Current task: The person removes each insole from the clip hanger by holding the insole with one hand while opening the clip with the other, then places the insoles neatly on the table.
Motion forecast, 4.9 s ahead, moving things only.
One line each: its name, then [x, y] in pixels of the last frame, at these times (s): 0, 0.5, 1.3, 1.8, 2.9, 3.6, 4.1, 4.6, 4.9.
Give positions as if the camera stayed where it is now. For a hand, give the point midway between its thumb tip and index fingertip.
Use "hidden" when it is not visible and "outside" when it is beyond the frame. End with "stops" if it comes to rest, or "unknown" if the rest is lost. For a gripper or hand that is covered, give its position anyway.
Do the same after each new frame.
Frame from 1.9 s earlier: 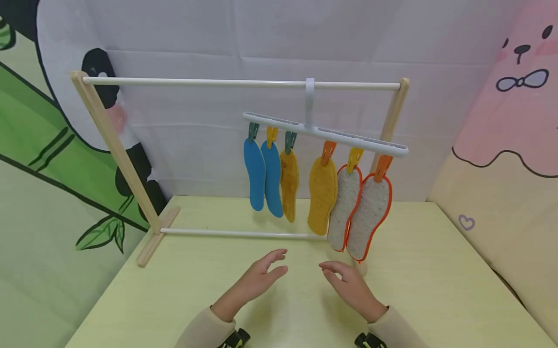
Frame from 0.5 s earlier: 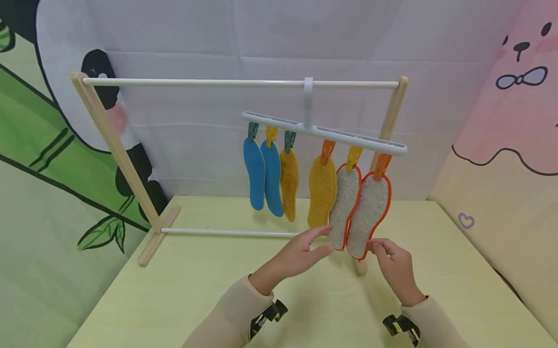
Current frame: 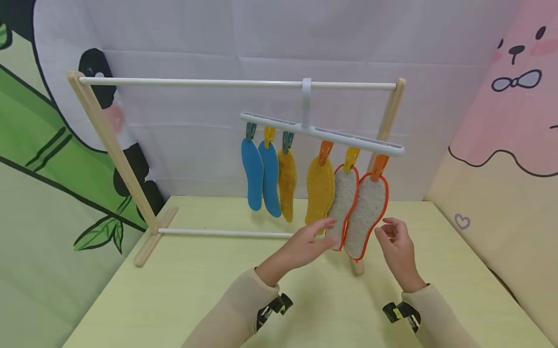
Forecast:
grey insole with orange trim: [366, 215] [365, 215] [363, 226] [357, 234] [343, 244] [349, 243] [353, 238] stops
left hand: [329, 228] [335, 224] [342, 212] [340, 200] [342, 190] [349, 180] [353, 176] stops
right hand: [372, 223] [364, 214] [361, 221] [355, 226] [343, 238] [347, 235] [352, 231] stops

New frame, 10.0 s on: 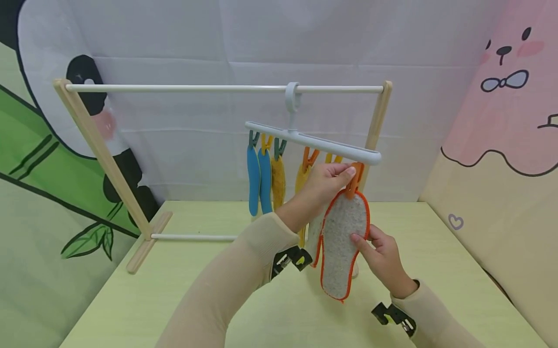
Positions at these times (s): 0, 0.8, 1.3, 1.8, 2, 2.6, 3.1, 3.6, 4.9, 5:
grey insole with orange trim: [344, 244] [343, 249] [344, 251] [346, 252] [347, 252] [348, 253] [350, 254] [354, 254] stops
right hand: [341, 232] [341, 239] [341, 241] [342, 241] [343, 242] [345, 241] [348, 242] [352, 242] stops

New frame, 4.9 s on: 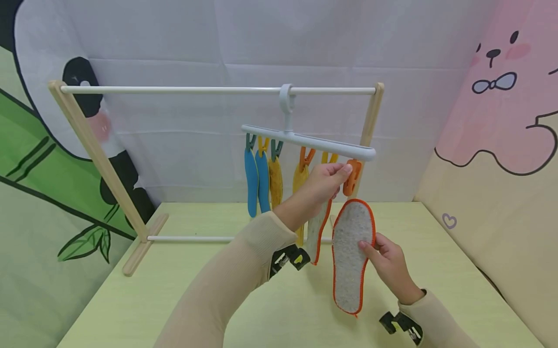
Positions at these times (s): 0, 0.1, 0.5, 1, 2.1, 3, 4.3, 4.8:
grey insole with orange trim: [352, 255] [352, 255] [355, 257] [355, 259] [356, 259] [357, 261] [362, 263] [362, 265]
right hand: [350, 241] [350, 241] [352, 241] [353, 242] [353, 242] [354, 242] [360, 245] [360, 246]

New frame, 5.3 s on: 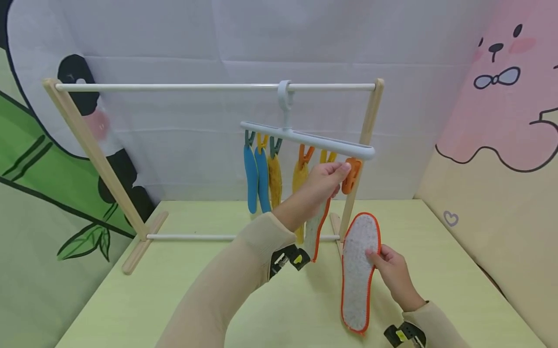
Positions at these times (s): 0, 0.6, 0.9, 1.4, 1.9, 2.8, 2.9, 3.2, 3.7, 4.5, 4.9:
grey insole with orange trim: [359, 271] [360, 270] [361, 270] [363, 271] [364, 273] [364, 278] [364, 279] [364, 279] [363, 284] stops
right hand: [358, 250] [359, 250] [360, 250] [361, 251] [363, 253] [363, 257] [363, 258] [363, 257] [363, 263] [367, 266] [368, 264]

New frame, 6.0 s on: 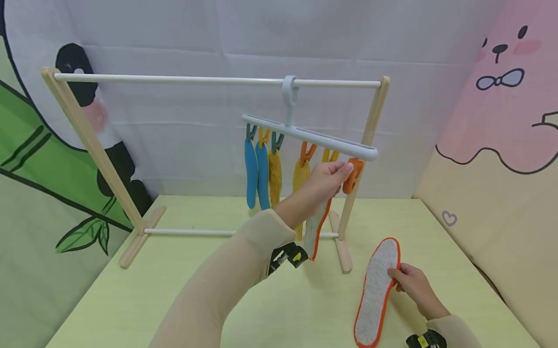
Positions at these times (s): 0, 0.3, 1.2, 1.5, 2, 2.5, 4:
grey insole with orange trim: [376, 291] [376, 291] [374, 297] [373, 300] [373, 300] [374, 302] [373, 305]
right hand: [380, 272] [380, 273] [378, 280] [376, 281] [377, 283] [381, 290] [383, 295]

